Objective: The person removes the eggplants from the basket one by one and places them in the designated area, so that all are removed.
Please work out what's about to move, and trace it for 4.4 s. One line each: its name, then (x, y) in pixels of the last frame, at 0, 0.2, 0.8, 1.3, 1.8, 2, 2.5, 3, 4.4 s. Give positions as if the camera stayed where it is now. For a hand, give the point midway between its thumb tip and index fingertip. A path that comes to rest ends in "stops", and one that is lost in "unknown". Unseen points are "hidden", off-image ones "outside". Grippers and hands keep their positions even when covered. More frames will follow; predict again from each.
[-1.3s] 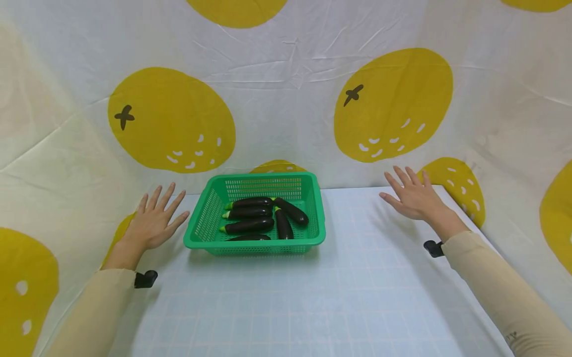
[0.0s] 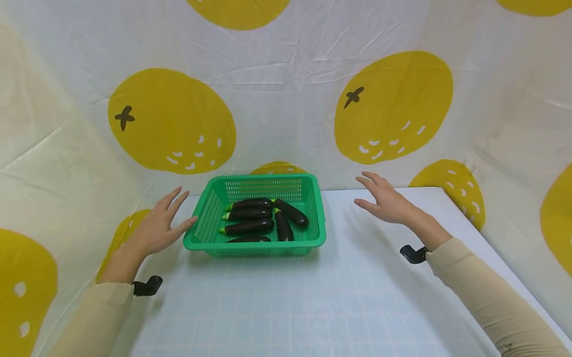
dark purple eggplant: (292, 212) (292, 212) (292, 212) (292, 212) (286, 208) (286, 208) (284, 206) (285, 206) (292, 199)
left hand: (187, 206) (188, 206) (194, 212) (198, 218) (202, 220) stops
right hand: (357, 191) (350, 192) (319, 198) (293, 204) (284, 207) (284, 207) (287, 215) (291, 219) (293, 202)

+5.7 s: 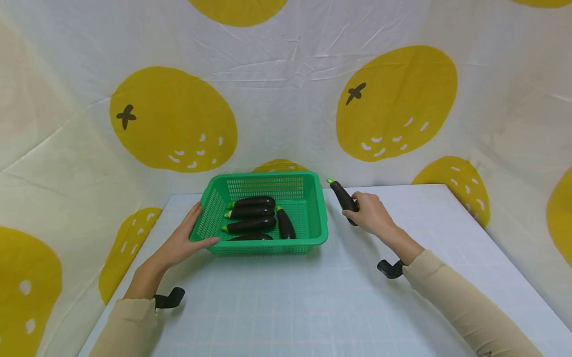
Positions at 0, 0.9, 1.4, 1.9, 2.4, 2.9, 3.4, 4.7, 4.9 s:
dark purple eggplant: (345, 200) (340, 215) stops
right hand: (347, 209) (343, 225) (341, 225) (347, 215) (345, 209) (321, 212) (291, 223) (284, 232) (284, 232)

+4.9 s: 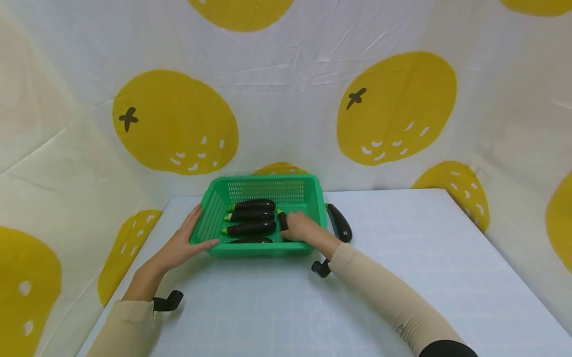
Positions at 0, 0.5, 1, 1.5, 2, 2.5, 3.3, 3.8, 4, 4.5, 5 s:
dark purple eggplant: (283, 223) (284, 223) (287, 221) (288, 216) (300, 211) (324, 206) (351, 213) (357, 214) (358, 216) (356, 218) (355, 219)
right hand: (284, 235) (287, 233) (286, 222) (287, 215) (299, 209) (324, 205) (353, 213) (360, 214) (359, 215) (359, 216) (364, 213)

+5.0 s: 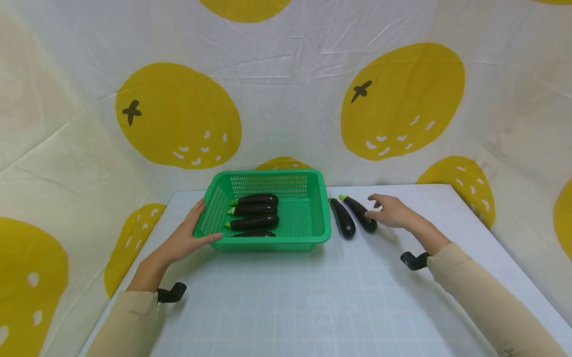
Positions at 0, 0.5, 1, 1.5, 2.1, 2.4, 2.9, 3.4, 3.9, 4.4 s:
dark purple eggplant: (255, 234) (255, 234) (255, 234) (255, 234) (255, 234) (251, 234) (250, 234) (250, 234) (250, 223) (260, 212)
right hand: (367, 208) (350, 204) (323, 205) (291, 220) (264, 230) (256, 234) (254, 236) (254, 236) (257, 222) (268, 214)

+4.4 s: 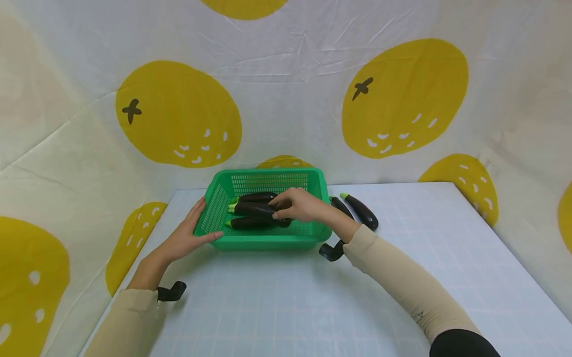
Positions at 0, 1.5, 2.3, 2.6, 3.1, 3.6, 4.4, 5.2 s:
dark purple eggplant: (260, 211) (328, 202) (364, 198) (375, 199) (380, 204) stops
right hand: (268, 212) (338, 204) (374, 202) (385, 202) (389, 206) (391, 211) (392, 206) (349, 201)

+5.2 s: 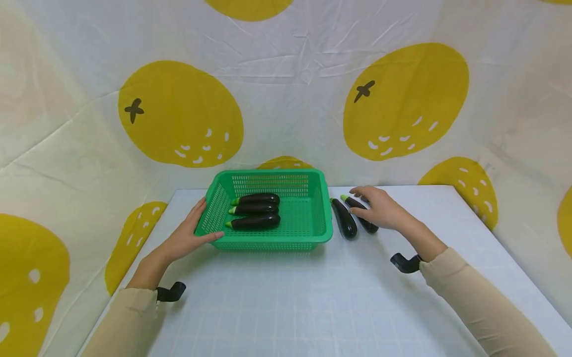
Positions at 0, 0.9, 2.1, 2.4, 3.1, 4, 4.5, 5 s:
dark purple eggplant: (255, 221) (255, 221) (256, 221) (264, 223) (256, 221) (276, 198) (302, 193) (324, 196)
right hand: (350, 202) (290, 215) (260, 225) (270, 228) (264, 224) (282, 206) (310, 201) (332, 206)

